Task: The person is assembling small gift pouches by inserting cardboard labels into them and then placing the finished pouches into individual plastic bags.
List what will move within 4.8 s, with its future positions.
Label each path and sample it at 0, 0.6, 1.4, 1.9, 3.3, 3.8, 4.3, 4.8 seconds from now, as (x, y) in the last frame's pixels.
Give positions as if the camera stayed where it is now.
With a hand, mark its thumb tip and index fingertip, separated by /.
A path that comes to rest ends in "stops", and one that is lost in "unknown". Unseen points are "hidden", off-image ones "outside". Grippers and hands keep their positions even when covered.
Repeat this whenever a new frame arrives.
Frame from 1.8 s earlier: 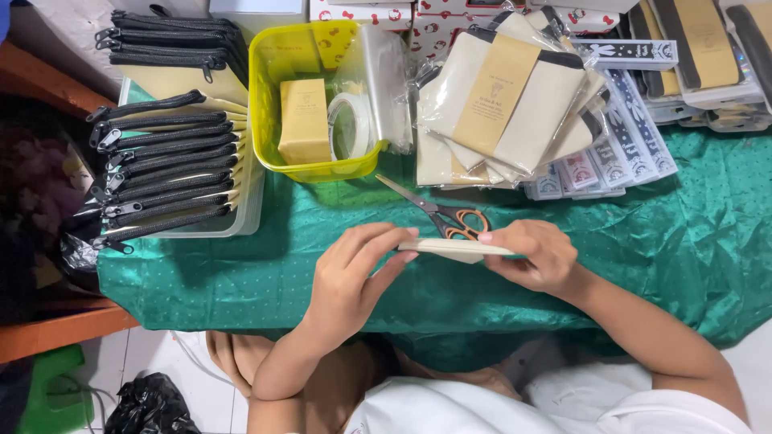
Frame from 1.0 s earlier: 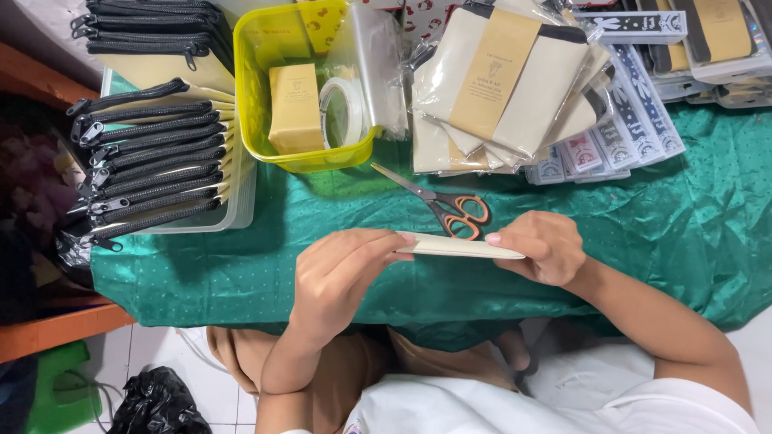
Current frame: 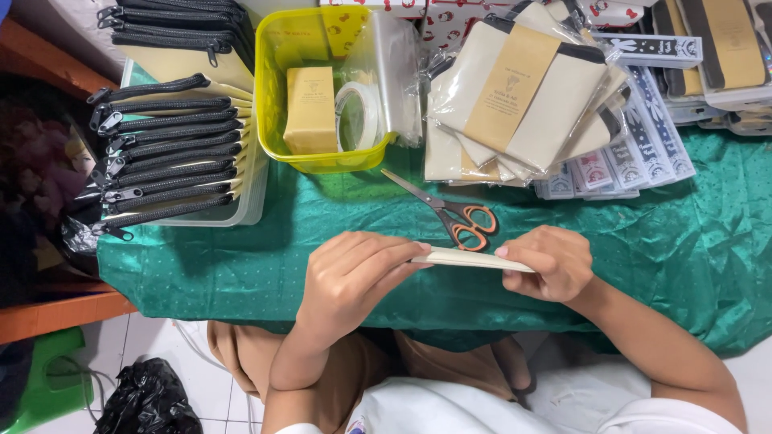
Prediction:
cream zipper pouch: (470, 259) (469, 258) (468, 259) (467, 264) (468, 262) (448, 249) (467, 223) (436, 195)
left hand: (422, 258)/(424, 252) (419, 260)/(422, 257) (419, 262)/(422, 256) (424, 269)/(423, 263) (426, 269)/(423, 249) (416, 279)/(411, 266) (412, 252)/(397, 197) (396, 175)/(389, 153)
right hand: (504, 272)/(500, 246) (501, 269)/(498, 244) (502, 266)/(502, 244) (498, 269)/(503, 251) (507, 254)/(499, 250) (506, 236)/(500, 234) (519, 249)/(552, 227) (494, 227)/(546, 192)

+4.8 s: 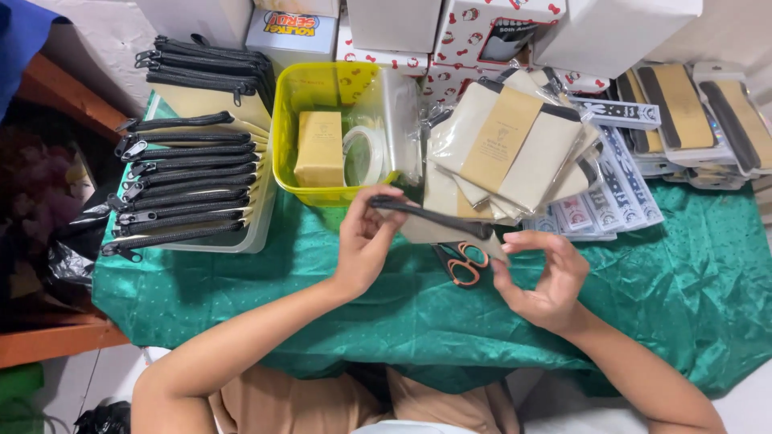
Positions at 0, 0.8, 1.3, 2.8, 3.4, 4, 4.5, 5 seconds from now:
cream zipper pouch: (440, 229) (440, 261) (450, 269) (446, 270) (452, 272) (454, 275) (451, 270) (446, 266)
left hand: (404, 210)/(399, 190) (391, 229)/(390, 201) (401, 237)/(406, 227) (402, 244)/(411, 230) (402, 244)/(413, 230) (403, 246)/(414, 232) (413, 245)/(418, 230) (401, 235)/(411, 228)
right hand: (492, 262)/(540, 229) (421, 231)/(388, 216) (431, 240)/(419, 230) (438, 238)/(423, 231) (441, 237)/(427, 231) (438, 243)/(425, 235) (441, 242)/(431, 232) (456, 245)/(471, 252)

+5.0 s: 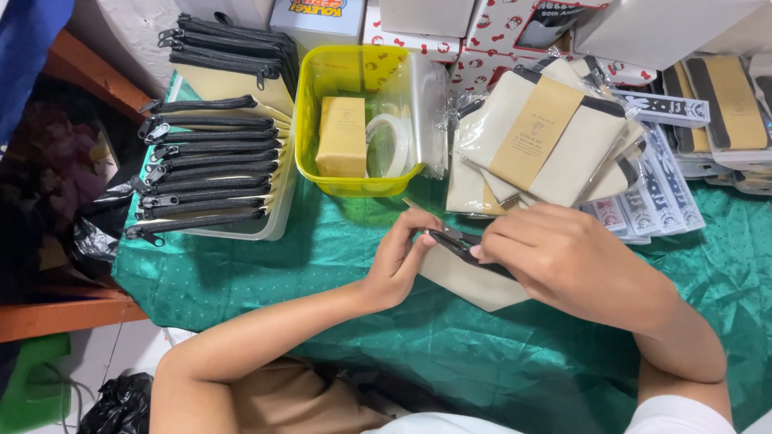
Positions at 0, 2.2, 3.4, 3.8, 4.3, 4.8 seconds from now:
cream zipper pouch: (473, 272) (498, 257) (501, 267) (496, 274) (503, 310) (503, 300)
left hand: (426, 236)/(436, 229) (443, 279)/(459, 286) (432, 259)/(445, 267) (433, 258)/(440, 264) (447, 288)/(448, 247) (452, 267)/(455, 257)
right hand: (486, 252)/(502, 259) (708, 301)/(685, 283) (619, 330)/(554, 303) (586, 333)/(547, 297) (484, 276)/(481, 263) (481, 264)/(463, 252)

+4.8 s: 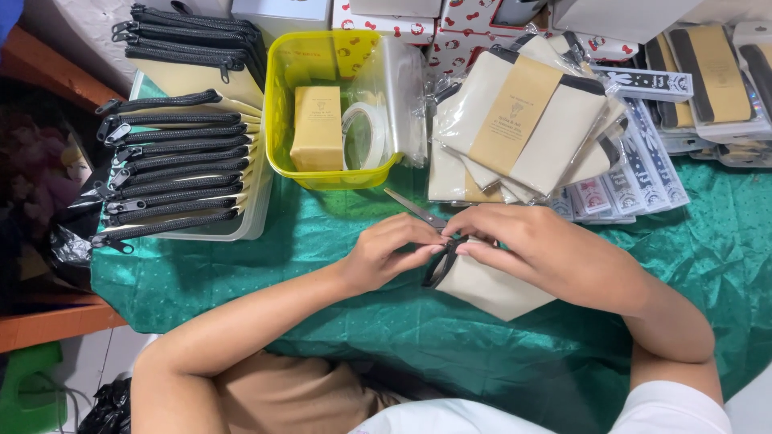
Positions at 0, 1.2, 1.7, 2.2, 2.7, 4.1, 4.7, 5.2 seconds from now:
cream zipper pouch: (489, 286) (483, 248) (482, 250) (478, 252) (477, 254) (487, 234) (474, 245) (474, 253)
left hand: (437, 254)/(439, 244) (431, 253)/(442, 224) (440, 267)/(445, 215) (436, 252)/(427, 225) (439, 250)/(436, 226) (449, 295)/(464, 237) (429, 239)/(422, 255) (428, 227)/(433, 211)
right hand: (464, 250)/(447, 239) (555, 247)/(538, 210) (536, 253)/(520, 227) (487, 265)/(491, 264) (486, 265)/(485, 239) (515, 252)/(512, 255) (497, 285)/(488, 291) (498, 266)/(500, 269)

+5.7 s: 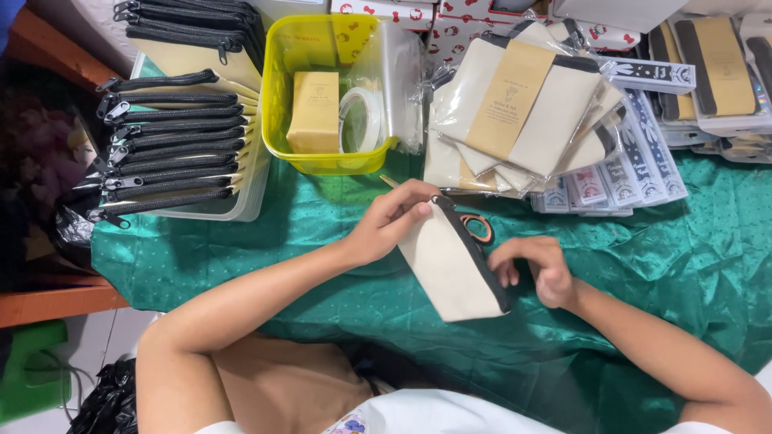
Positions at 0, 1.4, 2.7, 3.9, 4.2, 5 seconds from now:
cream zipper pouch: (451, 262) (436, 261) (445, 240) (464, 294) (464, 303) (496, 242)
left hand: (425, 205)/(440, 198) (431, 196)/(432, 193) (394, 207)/(410, 193) (453, 234)/(477, 220) (453, 244)/(457, 234) (426, 201)/(429, 188)
right hand: (561, 281)/(488, 267) (490, 243)/(486, 249) (509, 267)/(497, 258) (483, 239)/(469, 256) (472, 254)/(467, 266) (559, 222)/(549, 233)

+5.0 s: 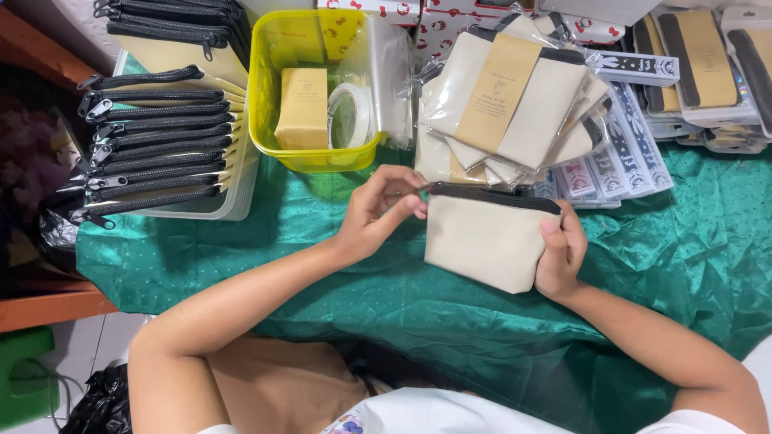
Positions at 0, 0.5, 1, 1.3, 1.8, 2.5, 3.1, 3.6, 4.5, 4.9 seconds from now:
cream zipper pouch: (487, 237) (475, 219) (445, 247) (449, 242) (455, 242) (449, 269) (426, 284) (386, 255) (382, 249) (365, 259)
tan cardboard label: (303, 102) (303, 102) (303, 102) (303, 102) (303, 102) (303, 102) (303, 102) (303, 102) (318, 91) (323, 76)
left hand: (417, 198)/(419, 184) (436, 217)/(435, 199) (426, 205)/(439, 203) (432, 220)/(440, 185) (435, 269)/(446, 232) (417, 209)/(418, 192) (404, 249)/(425, 248) (361, 241)/(368, 213) (346, 233)/(352, 221) (340, 238)/(330, 230)
right hand: (549, 216)/(540, 227) (511, 249)/(552, 243) (489, 235)/(476, 217) (496, 230)/(486, 217) (471, 250)/(460, 206) (466, 268)/(452, 224) (475, 264)/(467, 227) (337, 149)/(320, 116) (330, 128)/(344, 78) (358, 106)/(361, 117)

